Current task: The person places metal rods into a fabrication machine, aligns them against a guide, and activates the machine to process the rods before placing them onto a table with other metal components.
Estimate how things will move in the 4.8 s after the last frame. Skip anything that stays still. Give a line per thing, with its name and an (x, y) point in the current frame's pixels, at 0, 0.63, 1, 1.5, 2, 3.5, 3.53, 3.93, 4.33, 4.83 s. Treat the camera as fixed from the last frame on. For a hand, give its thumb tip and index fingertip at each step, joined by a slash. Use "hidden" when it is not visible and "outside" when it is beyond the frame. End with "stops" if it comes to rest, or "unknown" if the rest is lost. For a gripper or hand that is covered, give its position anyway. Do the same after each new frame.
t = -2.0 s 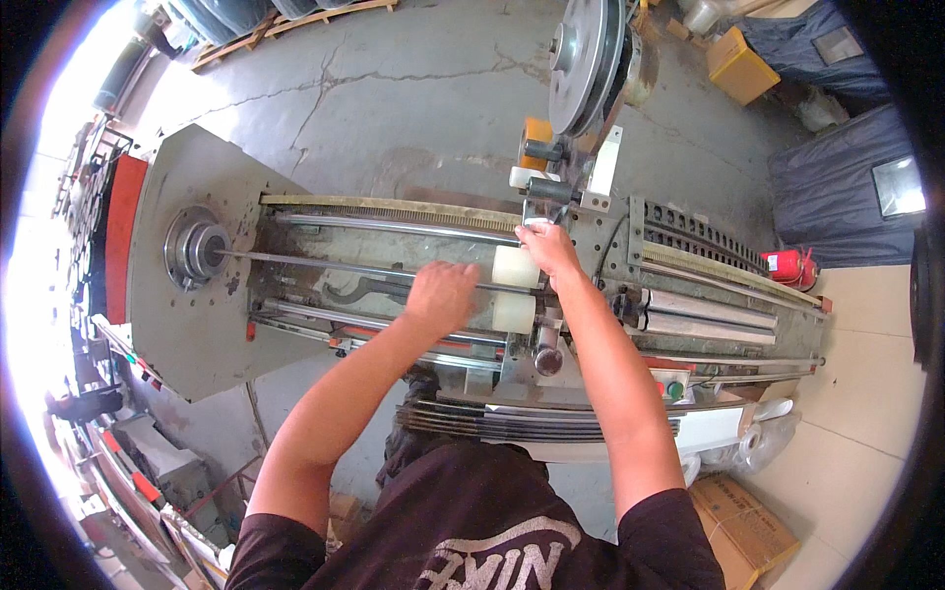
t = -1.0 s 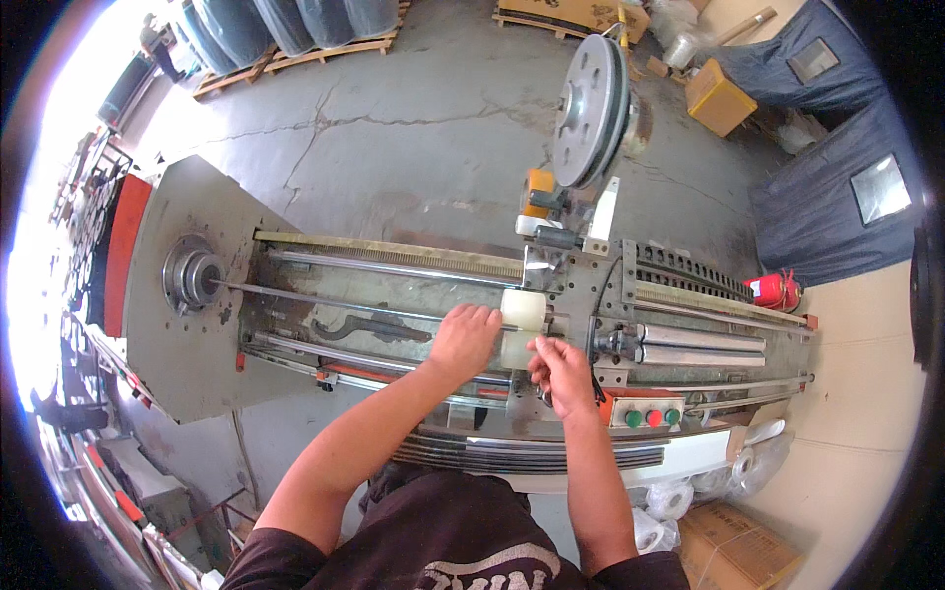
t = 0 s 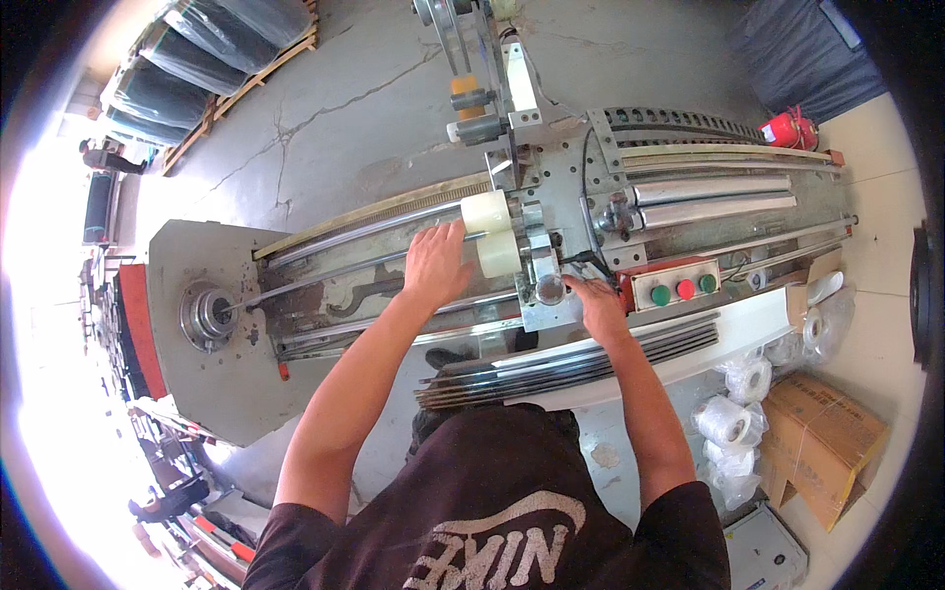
small piece of tape: hidden (570, 294) (545, 316) (484, 248) (480, 246) (496, 254) (490, 249) (497, 253) (485, 246) hidden
left hand: (467, 264)/(458, 228) (475, 237)/(463, 192) (475, 230)/(468, 200) (479, 229)/(461, 231) (478, 232)/(476, 238) (478, 225)/(463, 224) (478, 225)/(462, 225) (473, 226)/(473, 224) (479, 232)/(479, 236) (475, 241)/(468, 235)
right hand: (584, 301)/(566, 279) (573, 308)/(575, 293) (539, 328)/(556, 318) (481, 260)/(499, 256) (482, 260)/(497, 259) (518, 243)/(508, 250) (516, 237)/(505, 243) (504, 238)/(495, 233) (479, 242)/(479, 249) (541, 368)/(529, 343)

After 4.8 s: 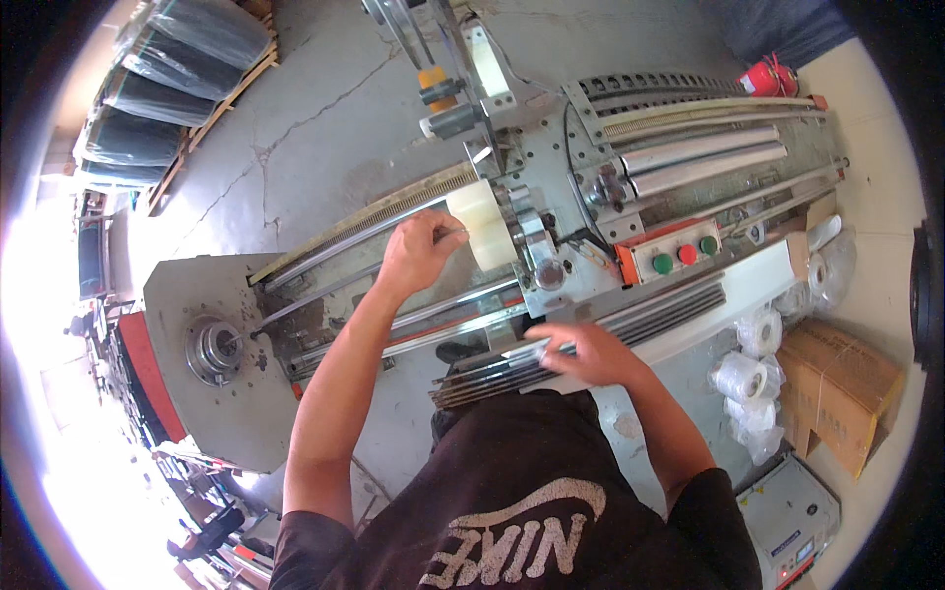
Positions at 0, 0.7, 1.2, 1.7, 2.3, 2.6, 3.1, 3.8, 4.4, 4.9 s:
thin wrapped metal rod: (366, 273) (365, 293) (344, 306) (371, 294) (584, 357) (585, 341) hidden hidden hidden hidden
left hand: (462, 238)/(454, 233) (472, 268)/(465, 254) (430, 295)/(418, 257) (274, 335)/(271, 331) (451, 396)/(445, 388) (462, 382)/(454, 370) (429, 369)/(428, 360) (447, 346)/(440, 343) (430, 499)/(435, 493) (392, 572)/(390, 565)
right hand: (547, 357)/(532, 333) (560, 304)/(555, 288) (430, 281)/(425, 274) (506, 240)/(496, 242) (701, 302)/(701, 299) (698, 291)/(702, 285) (603, 359)/(607, 358) (602, 354)/(604, 339) (443, 433)/(438, 422) (373, 480)/(370, 474)

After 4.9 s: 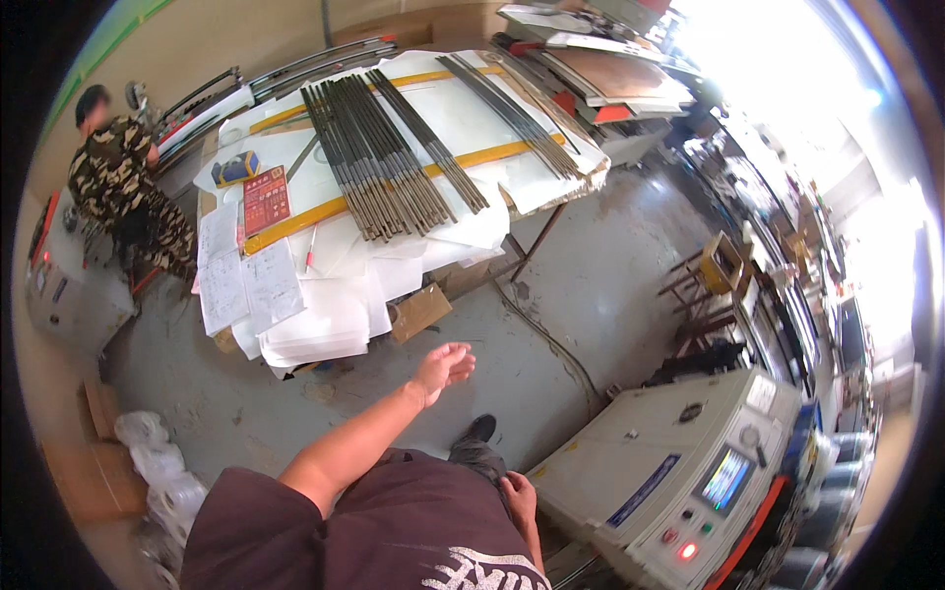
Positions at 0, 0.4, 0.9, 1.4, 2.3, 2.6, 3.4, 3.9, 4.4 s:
left hand: (460, 347)/(466, 349) (445, 235)/(453, 238) (432, 232)/(450, 234) (451, 235)/(456, 236) (452, 231)/(453, 249) (452, 231)/(450, 248) (452, 240)/(453, 257) (458, 229)/(464, 236) (465, 248)/(472, 255)
right hand: (501, 480)/(507, 473) (565, 377)/(566, 370) (526, 228)/(518, 228) (478, 203)/(470, 198) (406, 125)/(397, 133) (404, 122)/(394, 132) (403, 120)/(392, 131) (404, 119)/(393, 130) (422, 111)/(408, 120)

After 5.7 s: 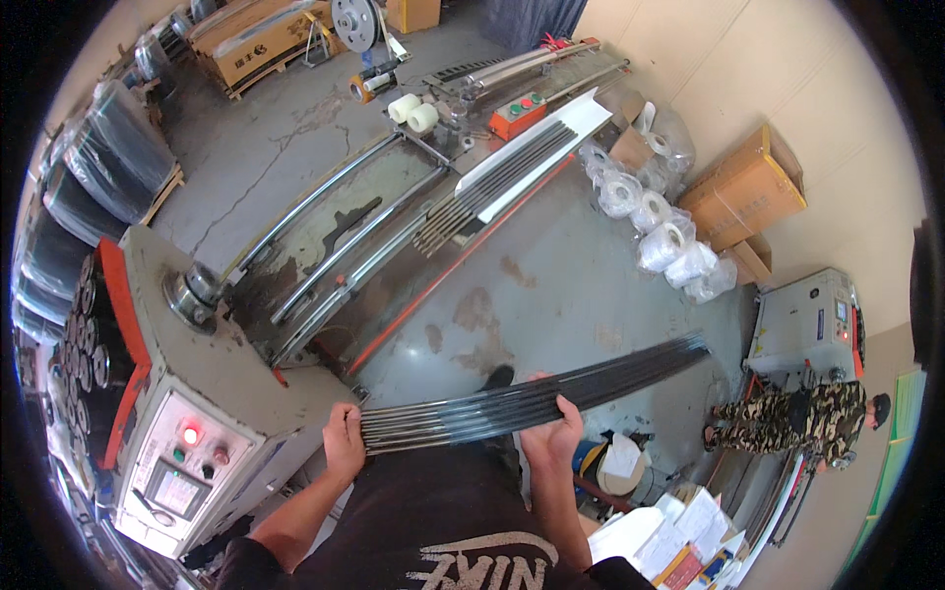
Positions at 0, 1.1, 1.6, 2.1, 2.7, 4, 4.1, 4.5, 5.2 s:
bundle of black-coated metal rods: (539, 401) (508, 185) stops
single black-coated metal rod: hidden hidden hidden hidden (517, 188) (447, 100) (446, 102) (452, 98) (454, 94)
left hand: (354, 410)/(354, 413) (413, 244)/(412, 251) (414, 254)/(412, 260) (424, 252)/(401, 251) (434, 245)/(407, 247) (359, 139)/(349, 140) (363, 143)/(353, 143) (376, 128)/(366, 133) (382, 154)/(385, 161)
right hand: (562, 399)/(548, 375) (515, 174)/(502, 175) (526, 200)/(528, 198) (512, 198)/(504, 197) (499, 222)/(491, 223) (429, 117)/(428, 109) (430, 117)/(429, 110) (436, 116)/(431, 110) (442, 109)/(436, 100)

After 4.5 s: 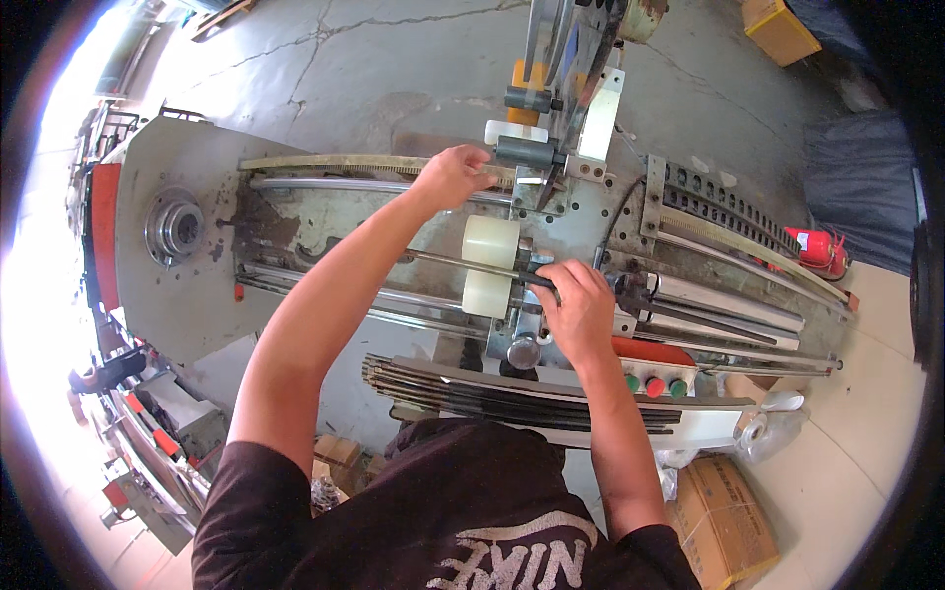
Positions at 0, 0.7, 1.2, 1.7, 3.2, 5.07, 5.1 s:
single black-coated metal rod: (591, 292) (585, 307) (574, 347) (603, 315) (589, 312) (613, 304) (614, 303)
clear wrapping film strip: (495, 165) (466, 201) (473, 189) (474, 186) (491, 196) (507, 194) (505, 194)
left hand: (492, 180)/(482, 165) (446, 237)/(443, 246) (446, 246)/(443, 253) (435, 245)/(432, 247) (467, 271)/(461, 277) (458, 290)/(475, 241) (457, 290)/(475, 241)
right hand: (536, 290)/(543, 275) (542, 306)/(550, 287) (530, 342)/(520, 315) (541, 311)/(532, 287) (548, 316)/(544, 299) (531, 297)/(527, 283) (531, 297)/(526, 283)

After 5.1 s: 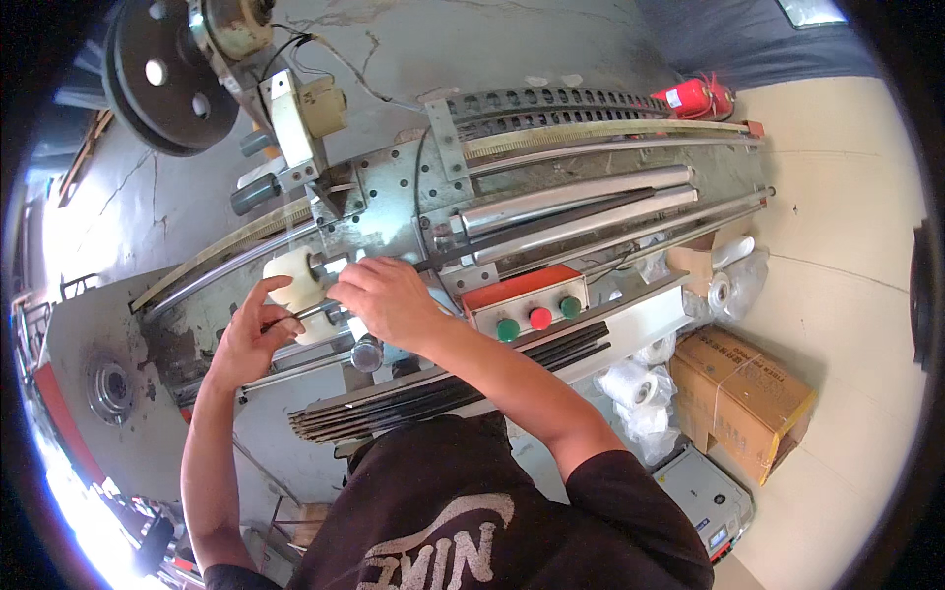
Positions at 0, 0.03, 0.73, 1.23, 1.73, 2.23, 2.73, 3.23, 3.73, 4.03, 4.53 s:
single black-coated metal rod: (436, 265) (435, 264) (431, 266) (427, 261) (416, 264) (416, 258) (429, 255) (403, 257) (395, 259) (397, 249) (401, 237)
left hand: (291, 330)/(285, 282) (290, 330)/(283, 283) (262, 332)/(259, 322) (261, 331)/(256, 325) (251, 333)/(247, 323) (255, 326)/(253, 314) (275, 317)/(259, 303) (270, 316)/(255, 302) (333, 330)/(312, 278) (333, 321)/(312, 273) (330, 316)/(310, 268)
right hand: (348, 303)/(338, 294) (348, 303)/(337, 294) (338, 314)/(340, 295) (344, 308)/(341, 291) (335, 307)/(332, 292) (345, 298)/(342, 284) (369, 283)/(366, 263) (363, 282)/(358, 268) (393, 292)/(382, 256) (557, 326)/(586, 294) (500, 361)/(516, 333)

